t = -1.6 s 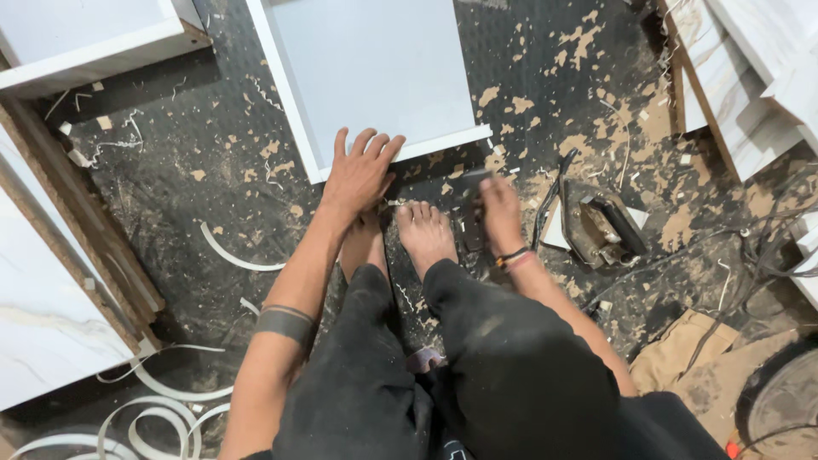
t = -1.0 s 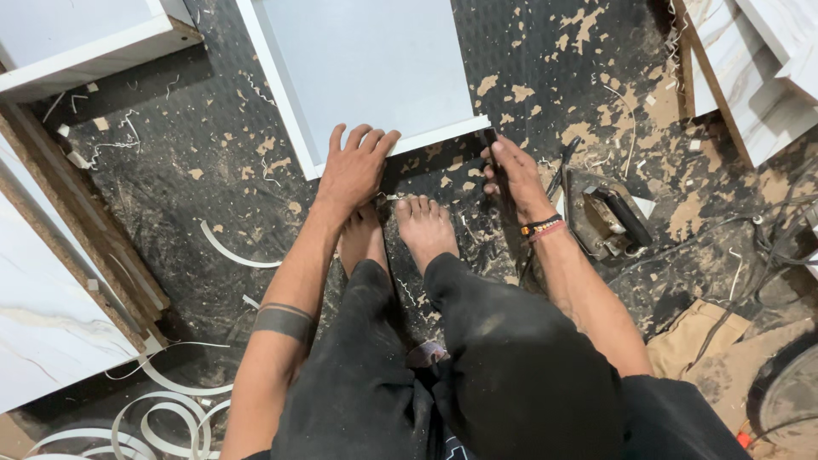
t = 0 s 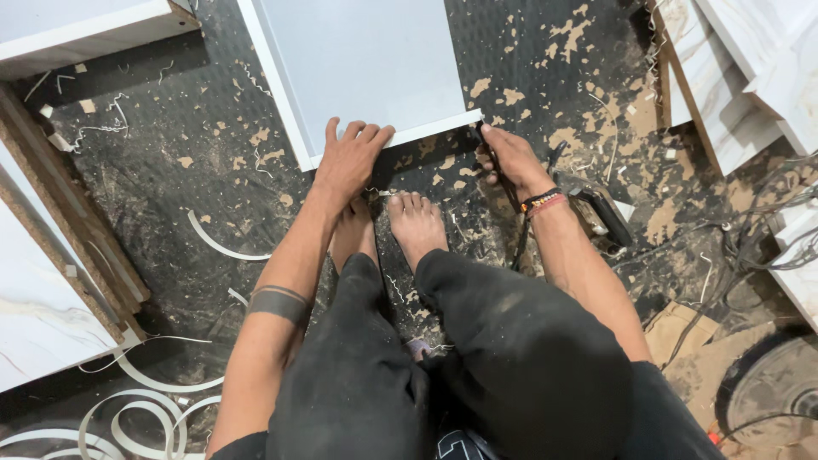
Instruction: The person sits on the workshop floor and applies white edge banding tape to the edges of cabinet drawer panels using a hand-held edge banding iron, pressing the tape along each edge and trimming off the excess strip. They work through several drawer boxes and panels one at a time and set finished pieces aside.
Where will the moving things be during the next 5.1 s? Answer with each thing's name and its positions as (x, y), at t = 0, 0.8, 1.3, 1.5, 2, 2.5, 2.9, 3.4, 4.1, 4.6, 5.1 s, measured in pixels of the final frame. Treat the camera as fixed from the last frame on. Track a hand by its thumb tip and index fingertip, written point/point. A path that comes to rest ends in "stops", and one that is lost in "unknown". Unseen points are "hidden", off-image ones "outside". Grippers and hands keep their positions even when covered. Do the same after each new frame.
white drawer box: (355, 64) (368, 68) (369, 73) (364, 72) (376, 51) (401, 0) outside (318, 71) stops
flat dark metal blade: (488, 153) (491, 150) (498, 148) (490, 148) (480, 161) (513, 71) (434, 64) (430, 182) (429, 190) (428, 196) (428, 196)
short white edge banding strip: (220, 248) (220, 248) (220, 248) (220, 248) (220, 248) (220, 248) (229, 250) (276, 223) (322, 176) (350, 165) (356, 145)
left hand: (365, 150)/(388, 130) (370, 152)/(390, 132) (372, 154)/(391, 133) (371, 153)/(391, 131) (349, 130)/(363, 111) (315, 198)/(298, 192) (315, 230)/(312, 215) (339, 193)/(335, 179) (371, 167)/(375, 144) (375, 163)/(368, 135) (320, 164)/(307, 139)
right hand: (486, 129)/(476, 139) (490, 114)/(480, 135) (494, 123)/(484, 137) (485, 116)/(479, 134) (469, 151)/(457, 134) (495, 81)/(507, 45) (434, 77)/(439, 43) (422, 185)/(439, 149) (411, 161)/(390, 128) (426, 153)/(416, 135) (447, 126)/(438, 110)

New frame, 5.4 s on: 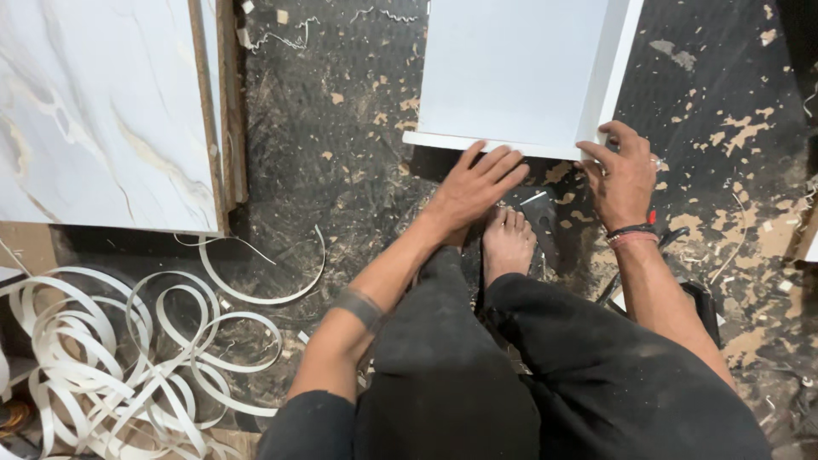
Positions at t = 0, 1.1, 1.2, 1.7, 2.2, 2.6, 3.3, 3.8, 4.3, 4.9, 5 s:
short white edge banding strip: (501, 147) (508, 144) (507, 143) (508, 144) (515, 146) (482, 143) (504, 148) (532, 154) (515, 154) (506, 157) (504, 157)
black-handled electric iron: (700, 309) (674, 307) (677, 306) (632, 179) (585, 134) (511, 134) (595, 138) (463, 128) (441, 127) (434, 130) (432, 130)
left hand: (492, 185)/(521, 163) (518, 162)/(539, 148) (520, 161)/(541, 147) (527, 157)/(542, 151) (491, 161)/(497, 149) (444, 148)/(445, 143) (452, 146)/(447, 143) (423, 136)/(417, 128) (425, 134)/(418, 133) stops
right hand: (581, 165)/(580, 147) (698, 302)/(692, 311) (696, 300)/(693, 310) (658, 174)/(662, 178) (600, 122)/(619, 124) (511, 120)/(525, 115) (606, 118)/(626, 125) (468, 112)/(488, 112) (451, 110)/(473, 113) stops

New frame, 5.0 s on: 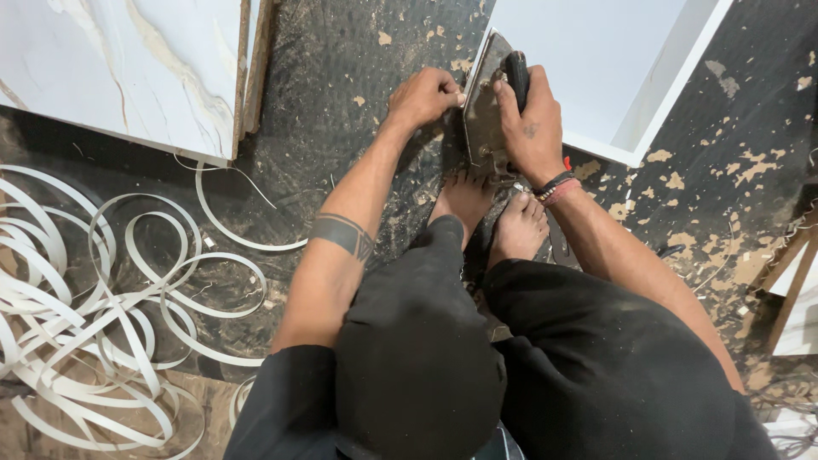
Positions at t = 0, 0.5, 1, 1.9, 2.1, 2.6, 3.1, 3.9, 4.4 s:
white drawer box: (594, 70) (594, 70) (594, 70) (594, 70) (594, 70) (594, 70) (594, 70) (594, 70) (620, 14)
short white edge banding strip: (578, 142) (579, 142) (595, 139) stops
black-handled electric iron: (493, 97) (495, 97) (494, 98) (487, 101) (488, 98) (489, 93) (544, 112) (581, 124) (570, 116)
left hand: (461, 100)/(453, 97) (459, 97)/(453, 95) (418, 93)/(423, 88) (481, 193)/(488, 178) (479, 189)/(484, 175) (476, 186)/(485, 166) (458, 211)/(478, 173) (411, 144)/(415, 133) (492, 101)/(493, 99)
right hand: (501, 82)/(520, 89) (502, 81)/(522, 90) (500, 80)/(517, 86) (490, 81)/(510, 82) (487, 78)/(509, 79) (488, 75)/(506, 73) (551, 95)/(564, 93) (598, 101)/(609, 105) (583, 99)/(595, 103)

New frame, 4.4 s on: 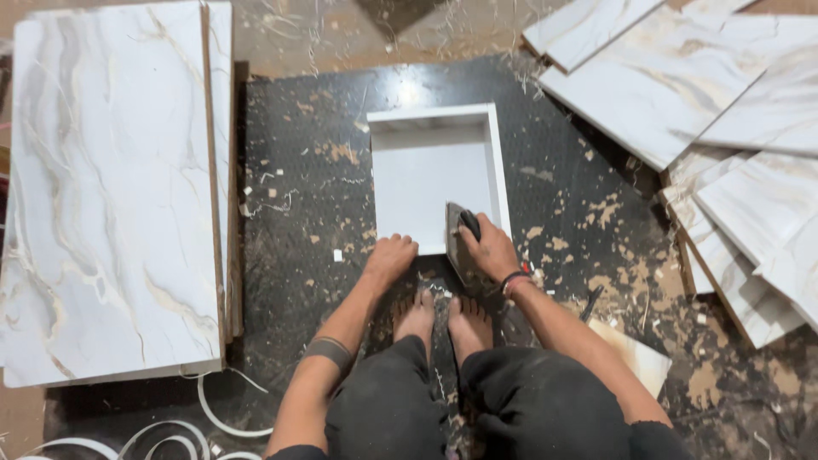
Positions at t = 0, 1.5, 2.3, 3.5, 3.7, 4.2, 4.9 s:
black-handled electric iron: (463, 240) (460, 238) (460, 241) (461, 241) (465, 244) (516, 237) (404, 247)
left hand: (411, 252)/(412, 250) (407, 252)/(409, 248) (407, 252)/(408, 248) (407, 252)/(408, 250) (408, 253)/(410, 250) (409, 258)/(411, 254) (359, 233)/(353, 220)
right hand: (462, 227)/(475, 225) (458, 227)/(470, 228) (459, 228)/(469, 227) (460, 229)/(470, 229) (464, 230)/(475, 226) (519, 220)/(531, 222) (398, 237)/(411, 230)

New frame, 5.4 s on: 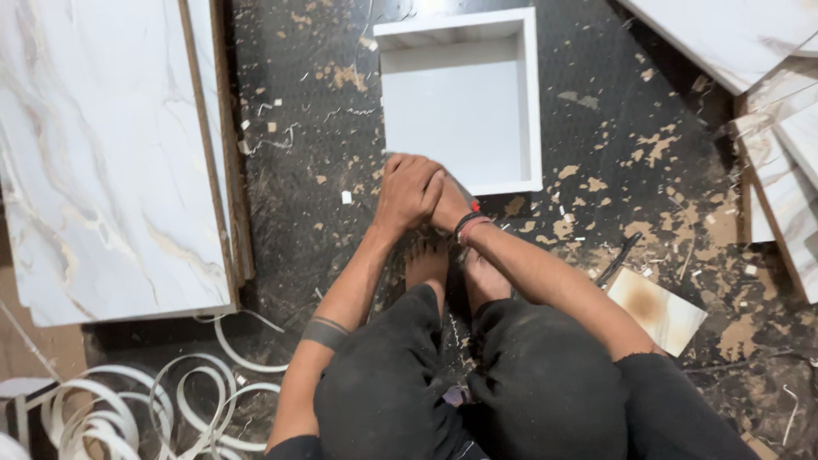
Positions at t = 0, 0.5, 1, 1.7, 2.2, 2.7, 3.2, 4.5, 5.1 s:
black-handled electric iron: (428, 198) (440, 200) (438, 197) (440, 197) (441, 197) (442, 197) (443, 197) (588, 196) (694, 325)
left hand: (439, 175)/(440, 171) (434, 179)/(438, 174) (434, 179)/(439, 173) (435, 177)/(438, 171) (435, 177)/(439, 171) (436, 177)/(440, 171) (435, 177)/(440, 170) (419, 203)/(418, 191) (412, 205)/(413, 193)
right hand: (408, 196)/(408, 185) (412, 198)/(414, 199) (415, 197)/(415, 195) (417, 195)/(423, 199) (415, 195)/(420, 196) (417, 195)/(423, 199) (417, 195)/(420, 197) (592, 194)/(599, 188) (694, 318)/(701, 317)

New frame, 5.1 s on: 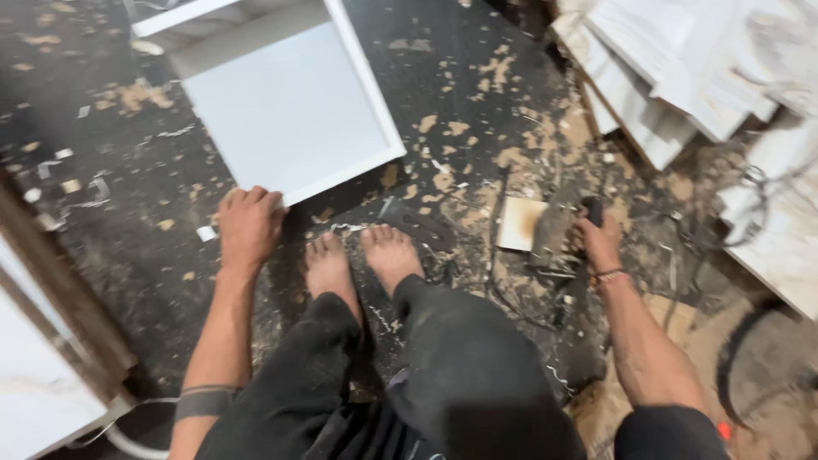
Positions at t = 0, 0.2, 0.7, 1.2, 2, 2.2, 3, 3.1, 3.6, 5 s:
white drawer box: (279, 100) (286, 98) (294, 108) (298, 115) (302, 120) (307, 125) (304, 121) (304, 120) (286, 122) (301, 130)
black-handled electric iron: (569, 233) (534, 217) stops
left hand: (283, 211)/(280, 198) (295, 207)/(282, 194) (298, 173)/(295, 182) (286, 187)/(283, 200) (270, 182)/(276, 194) (272, 186)/(275, 194) (311, 208)/(289, 183) (316, 212)/(291, 182) (351, 226)/(318, 192) (335, 230)/(300, 190)
right hand: (577, 215)/(582, 213) (577, 182)/(598, 171) (305, 178)/(328, 179) (353, 164)/(353, 149) (360, 207)/(341, 170) (374, 202)/(362, 169) (385, 189)/(368, 153) (390, 188)/(372, 151) (407, 191)/(426, 159) (422, 234)/(433, 211)

